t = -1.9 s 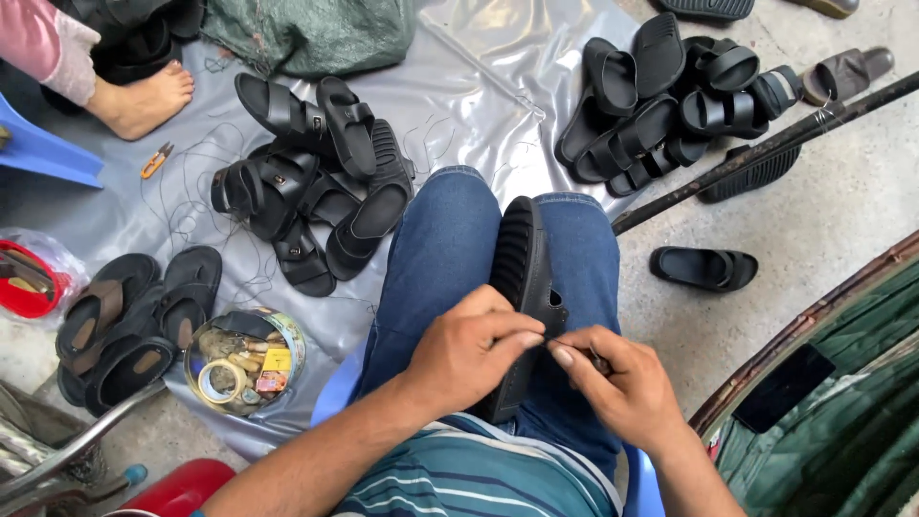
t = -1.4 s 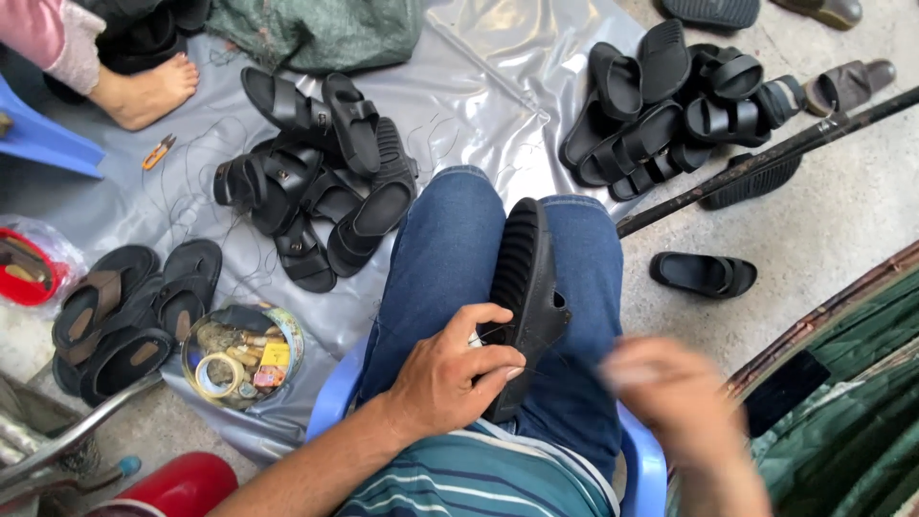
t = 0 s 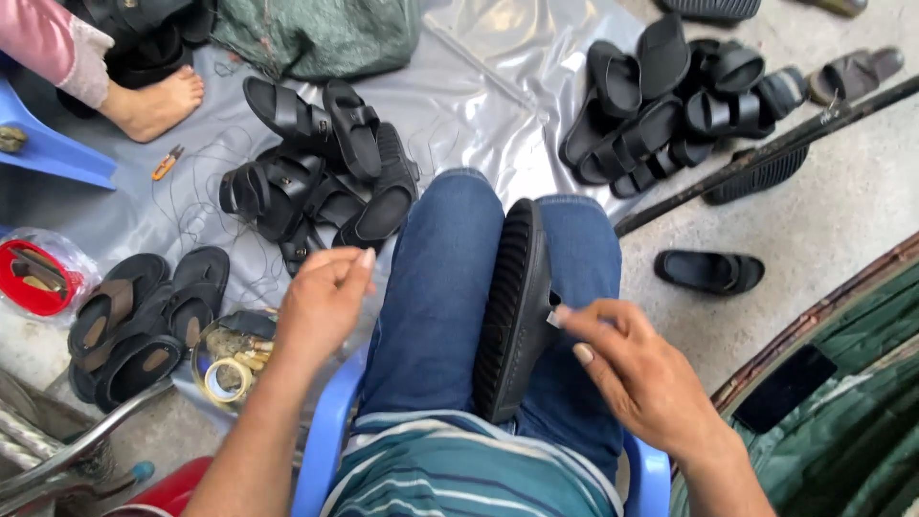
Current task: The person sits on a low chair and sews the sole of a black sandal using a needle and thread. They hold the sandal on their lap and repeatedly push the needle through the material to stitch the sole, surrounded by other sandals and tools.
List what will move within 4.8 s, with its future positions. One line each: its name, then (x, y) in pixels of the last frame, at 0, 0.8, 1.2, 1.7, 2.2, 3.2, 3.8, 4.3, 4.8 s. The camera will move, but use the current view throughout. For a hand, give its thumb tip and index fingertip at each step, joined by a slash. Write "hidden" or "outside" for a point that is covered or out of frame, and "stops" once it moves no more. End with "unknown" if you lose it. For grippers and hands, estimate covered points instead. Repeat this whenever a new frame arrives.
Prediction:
sewing awl needle: (560, 320) (541, 328) (537, 335) (537, 332) hidden hidden (555, 376) (600, 345) (592, 308)
black sewing thread: hidden hidden hidden (485, 344) hidden hidden hidden (519, 332) hidden
left hand: (373, 272)/(381, 272) (505, 358)/(503, 330) (508, 367)/(512, 344) (464, 358)/(470, 353) (496, 344)/(517, 317) (515, 347)/(521, 339) (510, 370)/(517, 358) (480, 345)/(495, 312) (498, 416)/(512, 389)
right hand: (581, 361)/(561, 319) (576, 355)/(533, 321) (562, 354)/(534, 333) (557, 355)/(544, 328) (555, 357)/(539, 333) (557, 340)/(550, 323) (573, 368)/(547, 370) (589, 351)/(604, 298) (567, 302)/(568, 293)

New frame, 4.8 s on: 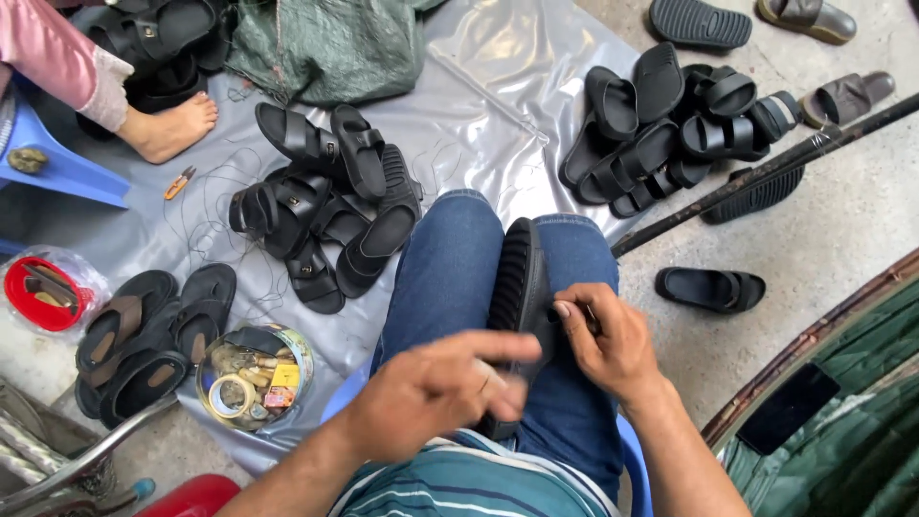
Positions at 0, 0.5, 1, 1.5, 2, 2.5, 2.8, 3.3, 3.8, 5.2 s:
sewing awl needle: (589, 316) (602, 343) (535, 338) (535, 334) (538, 339) (532, 336) (530, 335) (588, 330) hidden (577, 302)
black sewing thread: hidden hidden hidden hidden hidden (473, 354) (499, 323) (566, 338) (543, 339) hidden
left hand: (492, 424)/(507, 397) (455, 364)/(482, 345) (504, 363)/(504, 330) (505, 362)/(501, 335) (513, 370)/(515, 349) (447, 364)/(450, 365) (484, 328)/(491, 303) (532, 359)/(542, 314) (519, 349)/(523, 342) (443, 410)/(462, 396)
right hand: (564, 310)/(564, 301) (576, 349)/(574, 344) (577, 368)/(535, 334) (576, 364)/(532, 330) (557, 360)/(539, 341) (555, 353)/(539, 329) (548, 357)/(535, 330) (638, 373)/(594, 325) (567, 346)/(561, 345) (553, 294)/(547, 281)

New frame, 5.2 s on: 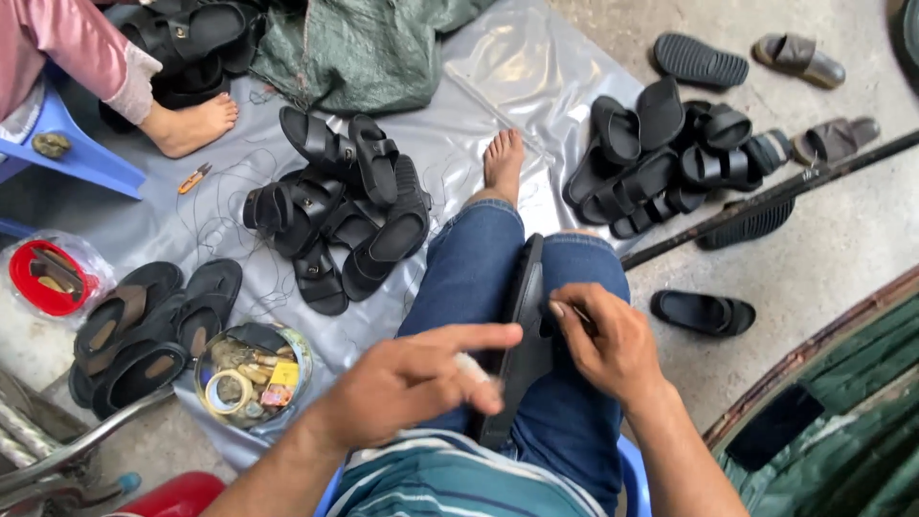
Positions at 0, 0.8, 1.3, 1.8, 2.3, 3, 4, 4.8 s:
sewing awl needle: (583, 317) (562, 339) (538, 337) (539, 338) (539, 340) (541, 351) (594, 364) (577, 371)
black sewing thread: hidden hidden hidden hidden hidden (492, 362) (573, 368) hidden
left hand: (463, 408)/(481, 396) (411, 304)/(409, 282) (510, 365)/(504, 337) (508, 368)/(508, 343) (519, 373)/(520, 347) (451, 369)/(459, 368) (531, 376)/(544, 333) (519, 387)/(529, 375)
right hand: (561, 309)/(556, 297) (600, 378)/(567, 338) (578, 371)/(536, 335) (576, 371)/(540, 337) (562, 355)/(545, 338) (561, 371)/(543, 344) (641, 408)/(599, 355) (580, 382)/(575, 362)

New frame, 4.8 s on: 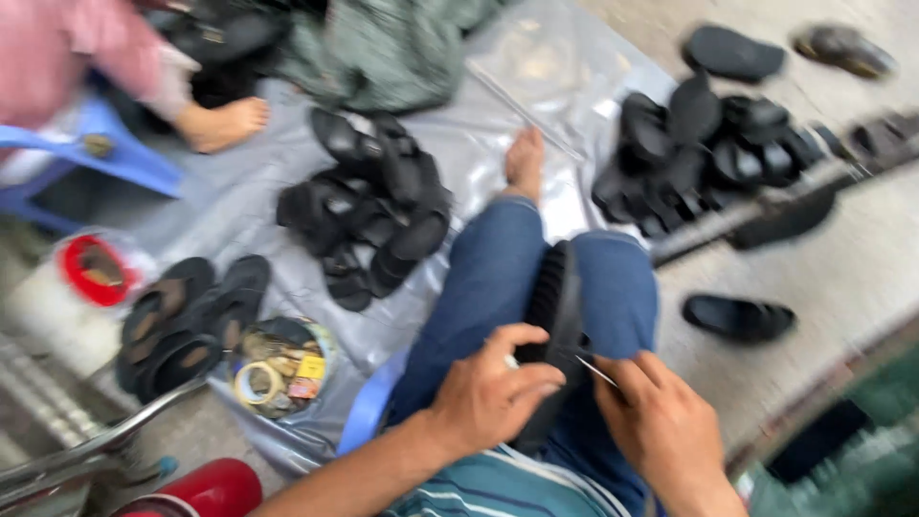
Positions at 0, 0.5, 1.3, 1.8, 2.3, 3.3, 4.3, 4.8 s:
black sandal with ribbed sole: (551, 345) (554, 349) (545, 350) (545, 350) (545, 350) (543, 347) (531, 347) (543, 344)
sewing awl needle: (603, 375) (601, 390) (624, 356) (623, 346) (576, 351) hidden (553, 352) (620, 352)
left hand: (542, 391)/(553, 378) (541, 392)/(550, 383) (514, 398)/(526, 411) (513, 369)/(538, 349) (471, 327)/(473, 301) (536, 380)/(541, 355) (510, 349)/(518, 331) (551, 374)/(566, 335)
right hand: (606, 387)/(600, 366) (593, 414)/(595, 411) (599, 352)/(595, 338) (588, 329)/(579, 320) (621, 392)/(585, 348) (592, 376)/(563, 343) (583, 381)/(558, 345) (671, 401)/(623, 346)

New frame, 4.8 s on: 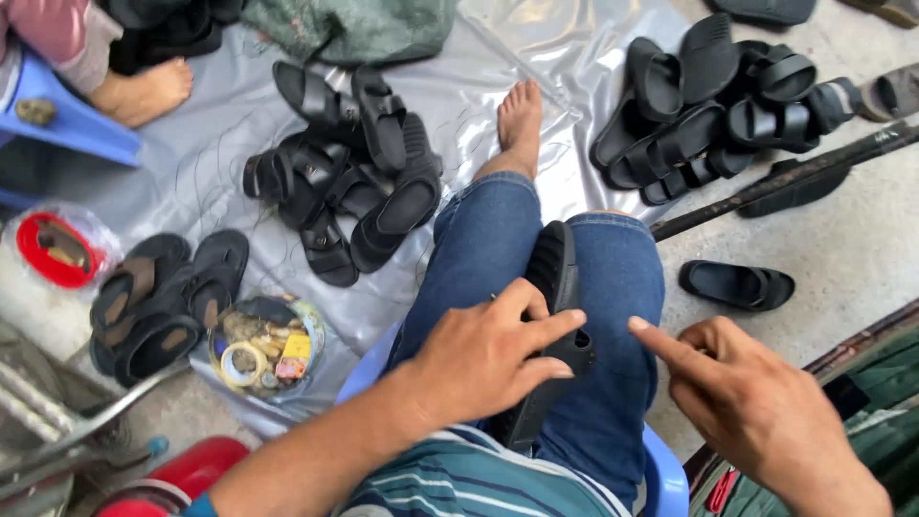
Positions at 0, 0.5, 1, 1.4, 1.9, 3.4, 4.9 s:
sewing awl needle: (632, 337) (618, 385) (614, 367) (612, 354) (608, 338) hidden (623, 338)
left hand: (554, 367)/(573, 324) (545, 356)/(548, 350) (530, 380)/(537, 372) (504, 351)/(514, 339) (522, 365)/(543, 337) (537, 362)/(538, 337) (570, 346)/(578, 340)
right hand: (685, 390)/(635, 331) (584, 372)/(581, 371) (649, 364)/(644, 375) (603, 352)/(600, 332) (587, 324)/(584, 317) (601, 364)/(565, 323) (660, 383)/(626, 322)

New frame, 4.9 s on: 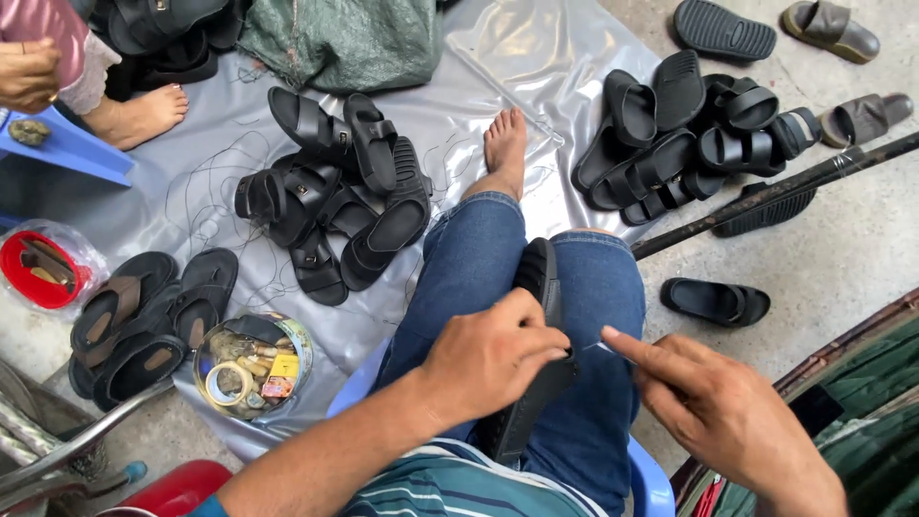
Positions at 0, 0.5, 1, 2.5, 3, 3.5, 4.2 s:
sewing awl needle: (603, 346) (557, 369) (615, 349) (554, 340) (555, 340) (556, 340) hidden
black sewing thread: (582, 352) (551, 342) (519, 332) hidden hidden (510, 355) hidden
left hand: (553, 353)/(561, 347) (522, 383)/(532, 372) (494, 353)/(509, 320) (529, 373)/(523, 341) (530, 370)/(536, 347) (473, 370)/(477, 371) (503, 343)/(558, 323)
right hand: (639, 389)/(605, 330) (567, 371)/(569, 354) (600, 352)/(604, 309) (606, 373)/(554, 338) (593, 366)/(559, 338) (581, 363)/(566, 346) (610, 379)/(571, 337)

